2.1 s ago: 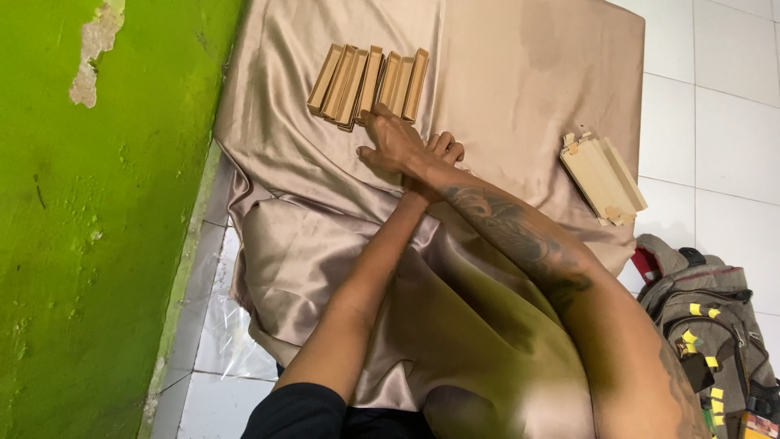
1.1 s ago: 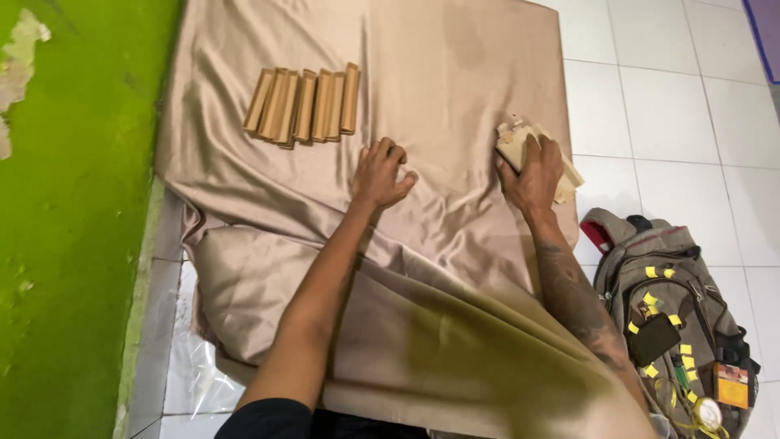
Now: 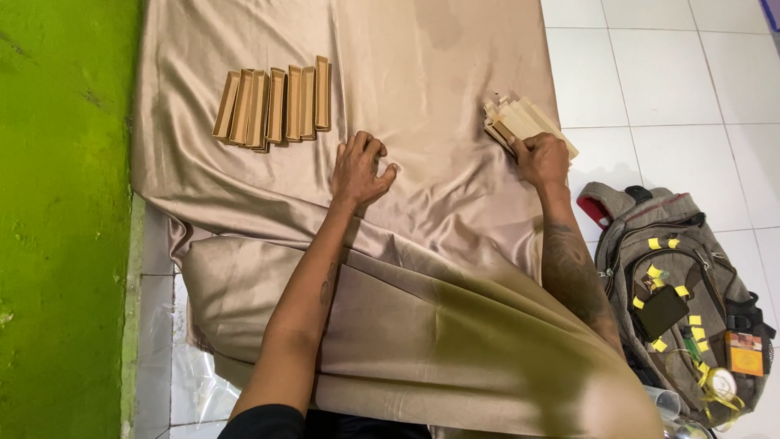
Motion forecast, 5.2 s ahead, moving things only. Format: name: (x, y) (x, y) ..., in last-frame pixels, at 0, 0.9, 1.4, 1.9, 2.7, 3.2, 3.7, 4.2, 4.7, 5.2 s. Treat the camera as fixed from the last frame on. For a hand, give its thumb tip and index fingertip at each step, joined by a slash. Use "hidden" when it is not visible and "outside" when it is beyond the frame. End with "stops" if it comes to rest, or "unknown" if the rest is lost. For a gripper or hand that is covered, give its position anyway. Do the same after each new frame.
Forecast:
tan cardboard box blank: (524, 129) (415, 148) stops
left hand: (392, 168)/(381, 157) (399, 172)/(394, 147) (396, 168)/(381, 154) (388, 170)/(375, 156) (376, 163)/(382, 158) (392, 167)/(379, 166) (387, 156)/(377, 161) (393, 160)/(375, 158) (394, 163)/(379, 151) (383, 150)/(379, 150)
right hand: (511, 141)/(517, 155) (422, 169)/(428, 149) (449, 154)/(452, 145) (459, 161)/(455, 152) (455, 163)/(445, 160) (438, 171)/(443, 165) (440, 160)/(448, 163) (430, 158)/(450, 160) stops

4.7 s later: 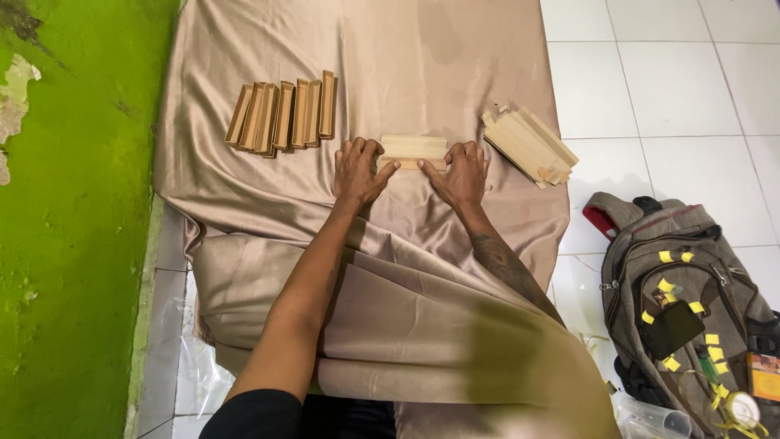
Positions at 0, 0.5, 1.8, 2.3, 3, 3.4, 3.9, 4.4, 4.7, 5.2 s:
left hand: (394, 166)/(380, 155) (384, 154)/(381, 154) (378, 158)/(381, 154) (380, 151)/(378, 154) (408, 179)/(408, 171) (404, 180)/(405, 172) (405, 177)/(401, 174) (404, 185)/(404, 172) (405, 172)/(404, 170) (409, 180)/(401, 176)
right hand: (424, 164)/(449, 164) (426, 165)/(447, 164) (438, 155)/(448, 163) (432, 166)/(430, 163) (426, 177)/(414, 168) (426, 177)/(424, 169) (424, 174)/(427, 173) (423, 174)/(428, 168) (422, 173)/(422, 171) (413, 182)/(424, 172)

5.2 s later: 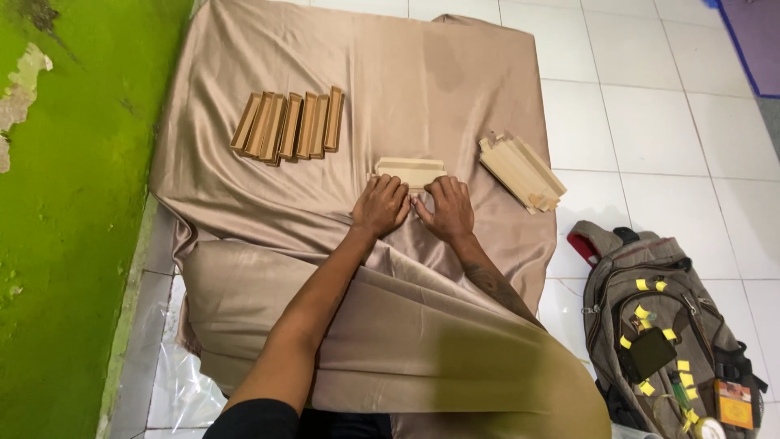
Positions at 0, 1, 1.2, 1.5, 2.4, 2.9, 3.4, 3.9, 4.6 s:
left hand: (410, 196)/(403, 191) (407, 196)/(402, 191) (407, 195)/(403, 194) (408, 191)/(400, 168) (417, 203)/(405, 184) (393, 189)/(403, 178) (392, 178)/(398, 167) (392, 182)/(400, 178) (406, 196)/(406, 180)
right hand: (414, 199)/(425, 189) (418, 197)/(432, 186) (416, 198)/(434, 181) (415, 199)/(431, 181) (411, 209)/(424, 179) (433, 191)/(438, 172) (427, 183)/(432, 181) (434, 184)/(433, 180) (433, 186)/(429, 180)

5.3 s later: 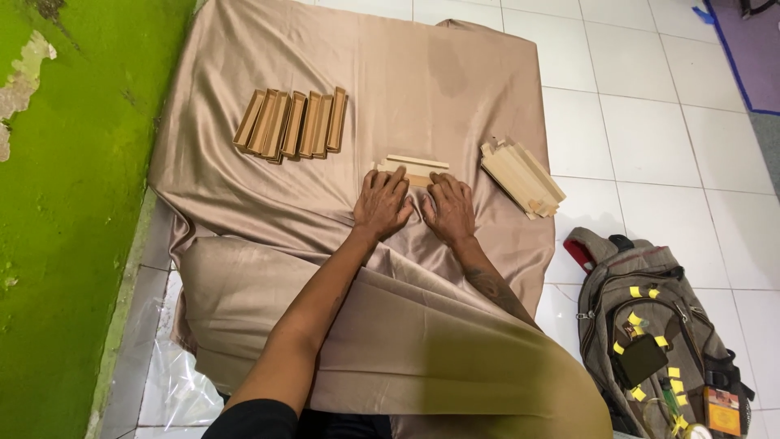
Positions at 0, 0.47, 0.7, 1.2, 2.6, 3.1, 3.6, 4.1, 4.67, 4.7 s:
left hand: (411, 198)/(406, 181) (408, 201)/(413, 183) (409, 201)/(411, 184) (411, 184)/(401, 187) (413, 184)/(412, 174) (415, 185)/(408, 183) (403, 185)/(409, 165) (400, 183)/(407, 170) (410, 193)/(409, 183) (410, 193)/(409, 185)

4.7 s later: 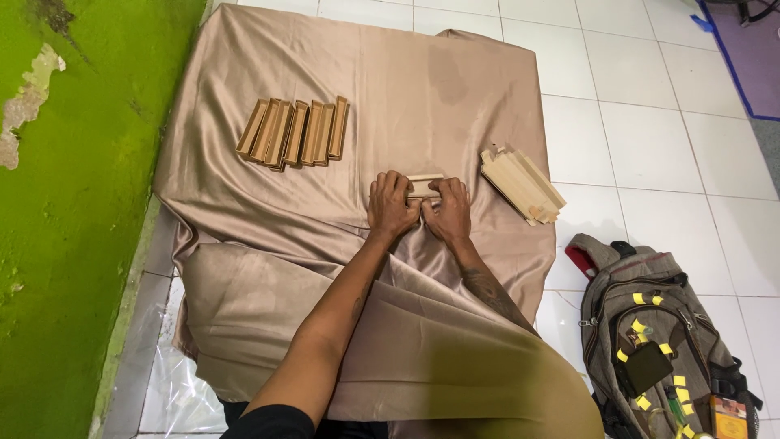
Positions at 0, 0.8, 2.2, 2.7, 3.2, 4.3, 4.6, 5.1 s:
left hand: (410, 200)/(409, 192) (411, 191)/(411, 188) (415, 189)/(411, 187) (416, 190)/(409, 191) (421, 189)/(410, 190) (424, 191)/(409, 188) (422, 192)/(410, 193) (408, 194)/(405, 193)

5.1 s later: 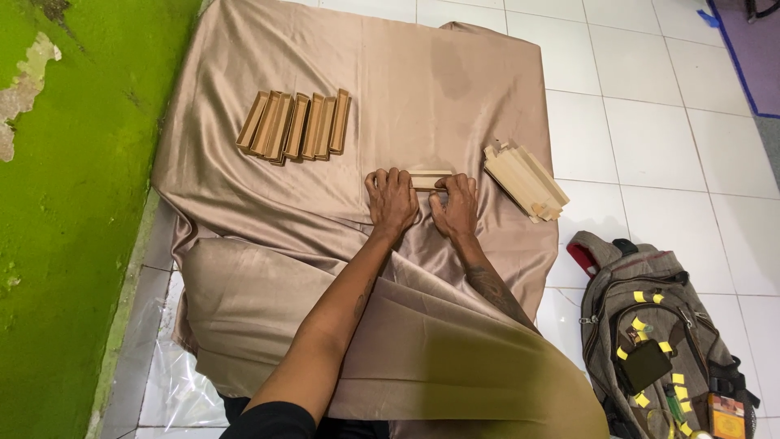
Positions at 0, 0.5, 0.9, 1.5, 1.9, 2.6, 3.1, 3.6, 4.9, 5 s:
left hand: (410, 189)/(406, 187) (416, 180)/(407, 184) (414, 191)/(406, 187) (416, 185)/(408, 186) (423, 188)/(411, 184) (422, 193)/(419, 185) (411, 193)/(424, 175) (417, 193)/(423, 182) (416, 184)/(411, 184) (414, 185)/(412, 183)

